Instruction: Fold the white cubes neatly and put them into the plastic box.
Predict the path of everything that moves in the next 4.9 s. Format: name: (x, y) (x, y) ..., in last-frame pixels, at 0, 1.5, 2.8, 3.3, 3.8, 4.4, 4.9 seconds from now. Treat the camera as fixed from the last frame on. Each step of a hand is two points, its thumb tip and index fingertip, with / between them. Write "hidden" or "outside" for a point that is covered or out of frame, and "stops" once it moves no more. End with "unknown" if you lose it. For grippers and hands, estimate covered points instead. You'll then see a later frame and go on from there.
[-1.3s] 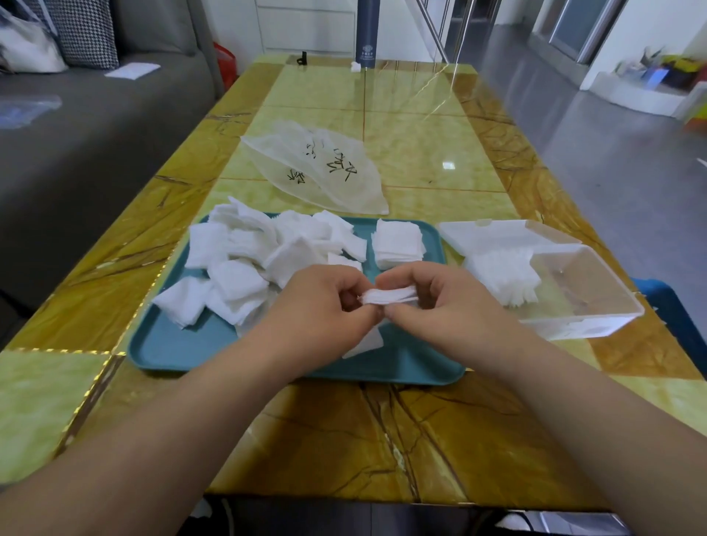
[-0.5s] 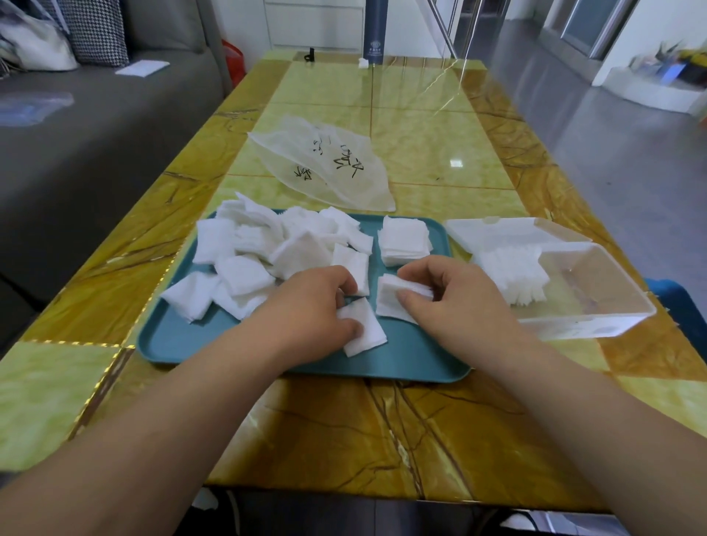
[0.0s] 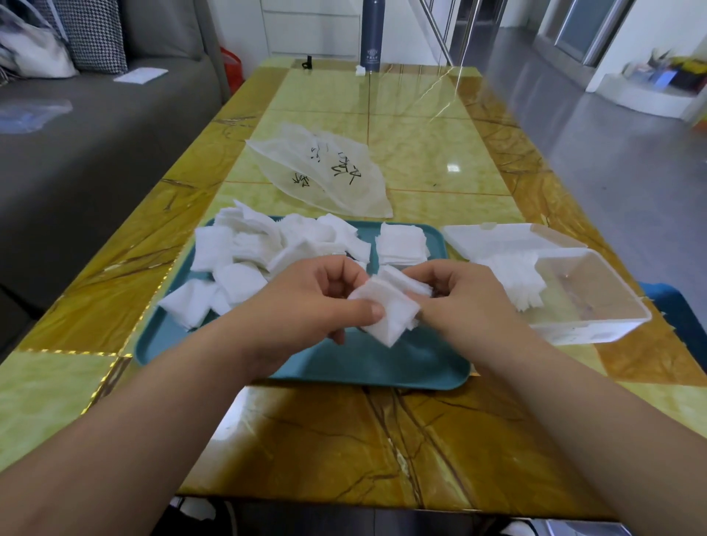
stack of white cotton pads: (404, 285) (381, 304) (386, 295) (391, 295) (381, 304) stops
white square cotton pad: (351, 270) (351, 270) (375, 313) (379, 317) (379, 313) hidden hidden
left hand: (381, 316)/(371, 301) (343, 297)/(351, 287) (369, 316)/(366, 302) (372, 324)/(368, 308) (376, 317)/(362, 285) (377, 320)/(361, 304) (378, 324)/(364, 312)
right hand: (401, 299)/(396, 284) (391, 303)/(371, 286) (403, 297)/(383, 274) (414, 295)/(391, 269) (411, 331)/(380, 289) (396, 322)/(383, 272) (365, 301)/(379, 254)

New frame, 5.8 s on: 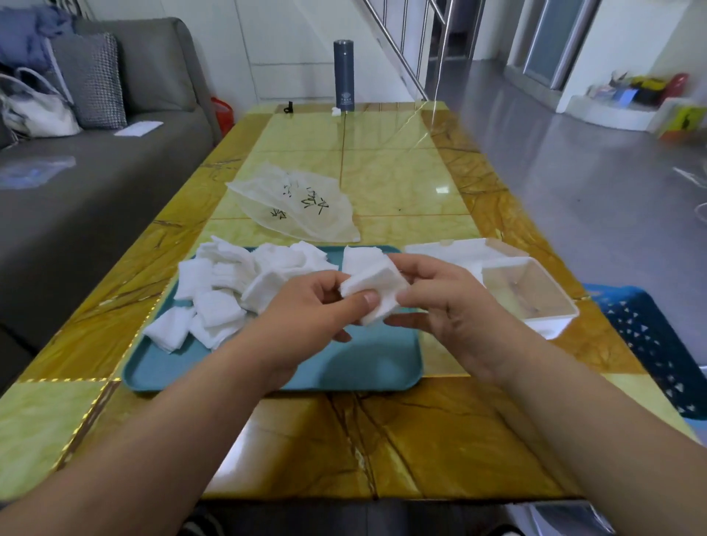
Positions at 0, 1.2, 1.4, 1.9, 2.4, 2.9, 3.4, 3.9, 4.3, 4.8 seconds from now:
stack of white cotton pads: (373, 287) (468, 294) (468, 294) (483, 290) (500, 287) stops
stack of white cotton pads: (360, 256) (360, 256) (360, 256) (380, 268) (360, 307) (329, 323) (334, 314) (338, 307) (359, 310) (354, 324)
left hand: (372, 298)/(371, 296) (465, 304)/(450, 270) (467, 304)/(452, 272) (394, 273)/(386, 244) (363, 318)/(365, 307) (326, 337)/(318, 306) (307, 306)/(307, 308) (328, 294)/(328, 293) (341, 314)/(347, 288) (330, 313)/(334, 305)
right hand: (396, 304)/(371, 270) (488, 280)/(504, 285) (472, 296)/(485, 295) (501, 291)/(495, 283) (381, 309)/(364, 276) (354, 317)/(349, 289) (358, 294)/(350, 295) (337, 295)/(334, 289) (370, 301)/(369, 301) (363, 323)/(363, 318)

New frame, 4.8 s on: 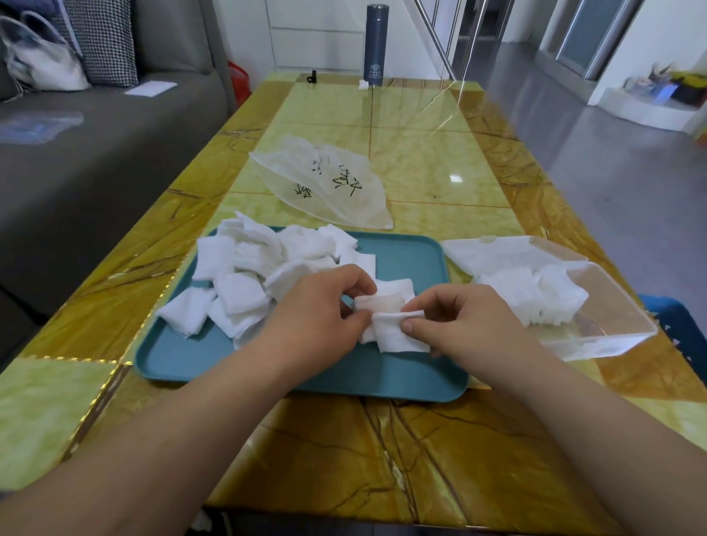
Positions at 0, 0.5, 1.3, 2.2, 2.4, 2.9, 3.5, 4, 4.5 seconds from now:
stack of white cotton pads: (393, 323) (391, 319) (396, 315) (402, 314) (401, 315) (405, 312) (392, 314) (394, 315) (422, 293)
left hand: (368, 308)/(374, 300) (380, 306)/(379, 303) (383, 305)/(395, 299) (375, 312)/(377, 286) (372, 314)/(372, 301) (351, 281)/(357, 263) (375, 303)/(392, 292) (386, 310)/(397, 294) (365, 321)/(371, 287)
right hand: (405, 323)/(406, 318) (395, 323)/(405, 315) (402, 307)/(410, 302) (411, 303)/(413, 304) (412, 298)/(409, 297) (413, 296)/(400, 289) (392, 309)/(401, 297) (395, 307)/(391, 286) (427, 289)/(428, 272)

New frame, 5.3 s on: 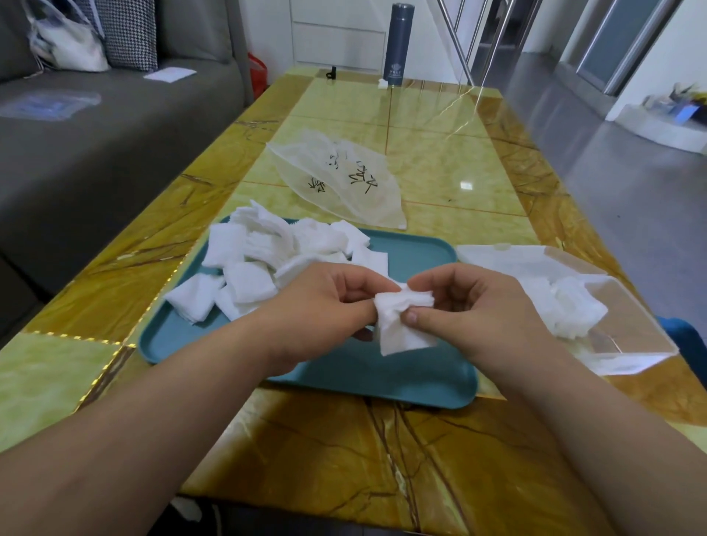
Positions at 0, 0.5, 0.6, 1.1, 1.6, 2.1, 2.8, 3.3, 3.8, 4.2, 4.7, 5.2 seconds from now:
stack of white cotton pads: (403, 319) (408, 319) (409, 314) (401, 311) (393, 313) (467, 273) (430, 299) (410, 274) (393, 295) (391, 300) (423, 298) (426, 297)
left hand: (388, 308)/(403, 303) (387, 318)/(404, 295) (401, 325)/(407, 295) (381, 326)/(377, 324) (382, 325)/(384, 322) (386, 318)/(413, 294) (365, 336)/(367, 323) (382, 318)/(386, 309) (379, 313)/(371, 303) (384, 310)/(365, 278) (368, 318)/(365, 292) (370, 302)/(363, 294)
right hand: (407, 319)/(410, 291) (411, 320)/(417, 268) (411, 316)/(416, 258) (398, 326)/(392, 294) (395, 333)/(374, 279) (470, 277)/(464, 263) (434, 300)/(429, 294) (408, 298)/(408, 272) (402, 309)/(390, 277) (388, 330)/(389, 286) (426, 308)/(422, 289) (430, 305)/(427, 286)

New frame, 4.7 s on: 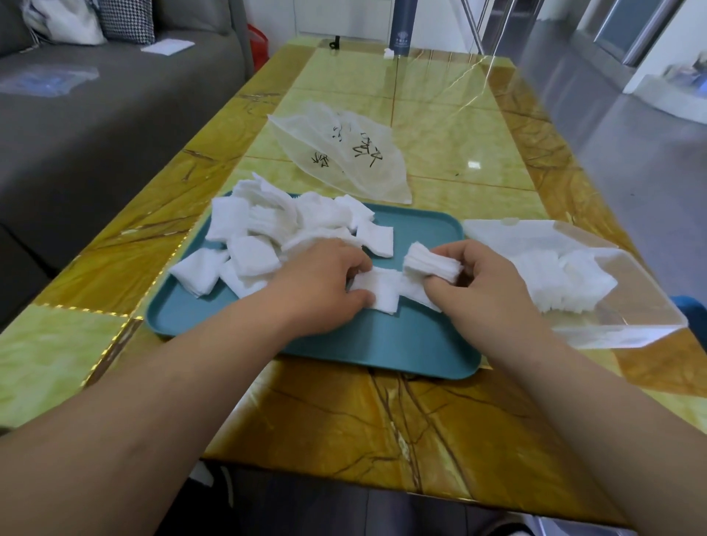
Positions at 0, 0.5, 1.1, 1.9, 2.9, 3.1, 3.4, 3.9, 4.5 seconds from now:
stack of white cotton pads: (429, 271) (432, 270) (436, 266) (403, 273) (402, 269) (406, 268) (410, 271) (407, 289) (401, 292)
left hand: (373, 292)/(371, 267) (375, 276)/(368, 268) (376, 280)/(369, 273) (392, 267)/(394, 261) (390, 273)/(374, 266) (392, 268)/(376, 259) (396, 267)/(380, 265) (404, 310)/(391, 292) (400, 312)/(387, 301)
right hand: (432, 281)/(428, 262) (436, 278)/(433, 259) (440, 272)/(439, 254) (419, 278)/(405, 255) (429, 265)/(411, 253) (439, 267)/(417, 256) (435, 238)/(401, 253) (413, 307)/(402, 251) (414, 317)/(397, 248)

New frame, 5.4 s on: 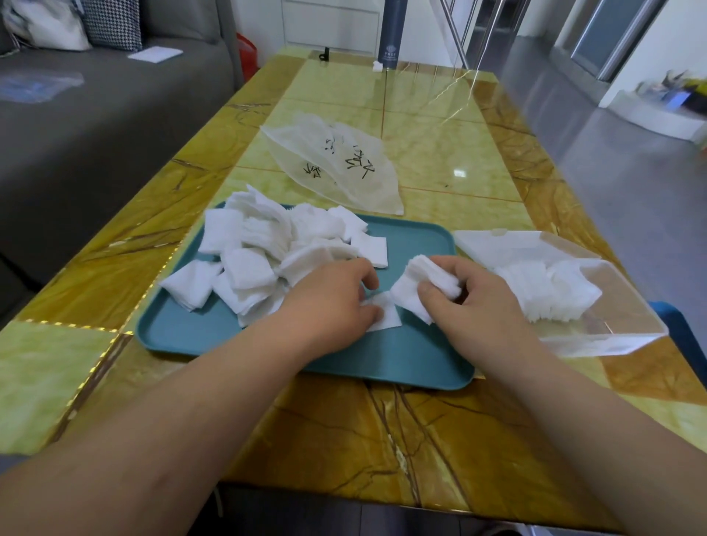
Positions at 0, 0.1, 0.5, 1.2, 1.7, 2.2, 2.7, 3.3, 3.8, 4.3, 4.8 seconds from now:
stack of white cotton pads: (425, 285) (426, 285) (425, 283) (402, 289) (394, 293) (398, 300) (422, 286) (636, 260) (662, 272) (592, 278) (581, 285)
left hand: (381, 305)/(374, 291) (377, 311)/(375, 298) (389, 302)/(393, 273) (394, 306)/(385, 296) (393, 305)/(368, 284) (390, 320)/(387, 296) (432, 310)/(417, 294) (628, 261)/(633, 262) (603, 300)/(591, 301) (574, 300)/(563, 303) (569, 303)/(564, 296)
right hand: (425, 285)/(421, 262) (426, 284)/(423, 261) (421, 287)/(430, 258) (403, 297)/(404, 275) (401, 318)/(397, 275) (420, 323)/(396, 289) (432, 303)/(420, 248) (633, 263)/(612, 261) (651, 271)/(664, 280) (596, 288)/(614, 271) (595, 302)/(585, 277)

